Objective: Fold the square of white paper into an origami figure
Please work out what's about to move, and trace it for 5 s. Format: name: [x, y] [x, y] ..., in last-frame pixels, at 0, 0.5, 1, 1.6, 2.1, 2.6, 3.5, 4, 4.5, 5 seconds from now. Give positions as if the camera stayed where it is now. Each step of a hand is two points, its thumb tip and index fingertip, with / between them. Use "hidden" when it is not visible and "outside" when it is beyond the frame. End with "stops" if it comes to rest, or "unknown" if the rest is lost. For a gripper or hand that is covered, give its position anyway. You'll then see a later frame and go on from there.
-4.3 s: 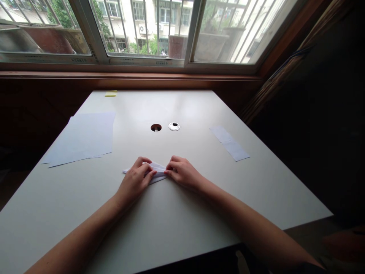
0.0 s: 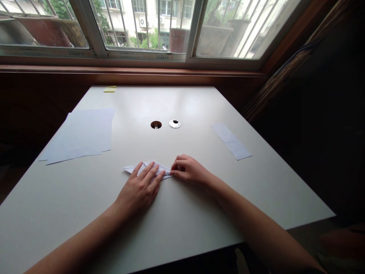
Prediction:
left hand: [158, 185]/[166, 173] [159, 185]/[165, 172] [160, 185]/[166, 172] [159, 185]/[165, 172] [161, 188]/[165, 172] [163, 191]/[169, 175] [165, 190]/[170, 174] stops
right hand: [172, 173]/[172, 173] [170, 172]/[172, 173] [174, 173]/[176, 174] [171, 174]/[173, 174] [173, 174]/[175, 175] [178, 174]/[180, 175] [173, 174]/[175, 173] stops

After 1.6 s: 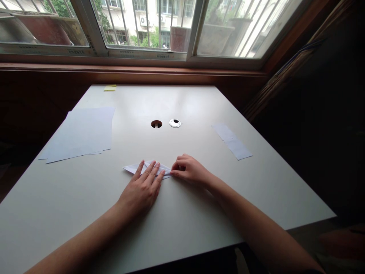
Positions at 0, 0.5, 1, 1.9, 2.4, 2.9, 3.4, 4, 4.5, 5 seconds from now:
left hand: [160, 184]/[165, 171] [162, 187]/[165, 172] [164, 191]/[170, 174] [165, 189]/[170, 173] stops
right hand: [171, 174]/[173, 173] [173, 174]/[176, 175] [179, 174]/[180, 175] [174, 173]/[175, 173] [175, 173]/[175, 173] [176, 173]/[178, 173] [176, 173]/[177, 173] [180, 170]/[179, 171] [175, 173]/[177, 173] [179, 171]/[177, 173]

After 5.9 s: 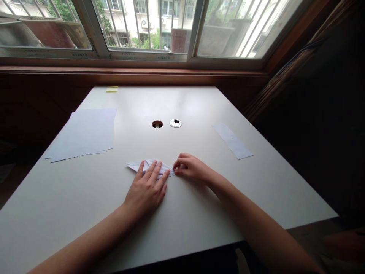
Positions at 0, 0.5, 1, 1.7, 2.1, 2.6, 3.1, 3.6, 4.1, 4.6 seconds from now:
folded white origami paper: [153, 169] [151, 163] [152, 161] stops
left hand: [166, 185]/[170, 171] [157, 179]/[166, 167] [153, 175]/[162, 164] [153, 178]/[162, 166] [153, 175]/[160, 164] [148, 163]/[152, 156] [151, 157]/[149, 158] [152, 157]/[148, 159] [153, 157]/[150, 161] [152, 156]/[147, 158]
right hand: [176, 172]/[175, 171] [174, 176]/[166, 176] [172, 182]/[164, 178] [172, 184]/[162, 178] [172, 184]/[162, 179] [170, 183]/[163, 180] [162, 177]/[155, 170] [161, 174]/[151, 166] stops

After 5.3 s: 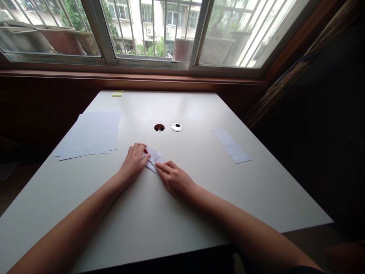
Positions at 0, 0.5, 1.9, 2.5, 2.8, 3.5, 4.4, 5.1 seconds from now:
folded white origami paper: [154, 159] [154, 159] [155, 164] [156, 166] [157, 166] [158, 168] [160, 172] [160, 172]
left hand: [148, 154]/[147, 154] [151, 173]/[158, 164] [150, 174]/[156, 162] [150, 174]/[156, 163] [150, 179]/[156, 166] [152, 184]/[158, 167] [151, 182]/[161, 170] [154, 185]/[163, 174]
right hand: [162, 176]/[154, 167] [163, 175]/[154, 167] [163, 178]/[155, 173] [164, 183]/[155, 182] [164, 185]/[155, 183] [170, 173]/[162, 170] [167, 171]/[160, 164] [166, 168]/[163, 160]

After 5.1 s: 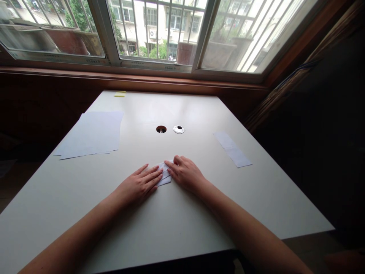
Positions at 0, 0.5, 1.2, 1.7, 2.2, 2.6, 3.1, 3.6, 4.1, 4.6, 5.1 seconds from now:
left hand: [156, 187]/[166, 176] [156, 187]/[165, 176] [153, 183]/[160, 178] [153, 182]/[162, 175] [146, 181]/[153, 178] [143, 177]/[153, 171] [140, 178]/[152, 170] [140, 180]/[150, 176] [151, 189]/[165, 182] [153, 190]/[167, 189] [155, 197]/[166, 197]
right hand: [169, 171]/[166, 162] [171, 173]/[165, 165] [170, 171]/[168, 162] [168, 176]/[162, 170] [169, 175]/[164, 170] [169, 176]/[165, 168] [169, 178]/[166, 167] [172, 175]/[167, 167] [178, 174]/[168, 170] stops

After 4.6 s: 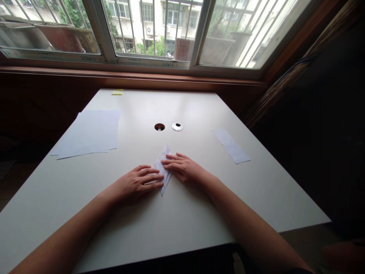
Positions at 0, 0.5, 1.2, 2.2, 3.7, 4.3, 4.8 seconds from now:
folded white origami paper: [164, 168] [163, 169] [163, 168] [163, 166] [163, 167] [160, 162] [160, 163]
left hand: [151, 188]/[165, 186] [153, 194]/[165, 194] [153, 195]/[168, 190] [155, 195]/[169, 190] [155, 200]/[168, 194] [151, 189]/[163, 184] [149, 189]/[163, 185]
right hand: [177, 172]/[165, 169] [175, 172]/[164, 169] [175, 172]/[165, 169] [166, 172]/[160, 168] [166, 159]/[160, 153] [165, 164]/[163, 160] [165, 165]/[163, 161]

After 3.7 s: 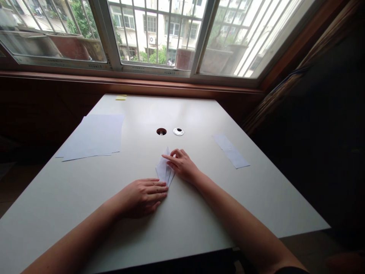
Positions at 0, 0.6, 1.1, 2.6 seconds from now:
left hand: [158, 203]/[171, 197] [154, 192]/[166, 187] [152, 191]/[166, 188] [156, 185]/[166, 177]
right hand: [168, 163]/[163, 156] [167, 168]/[165, 164] [167, 168]/[166, 165] [167, 169]/[161, 165]

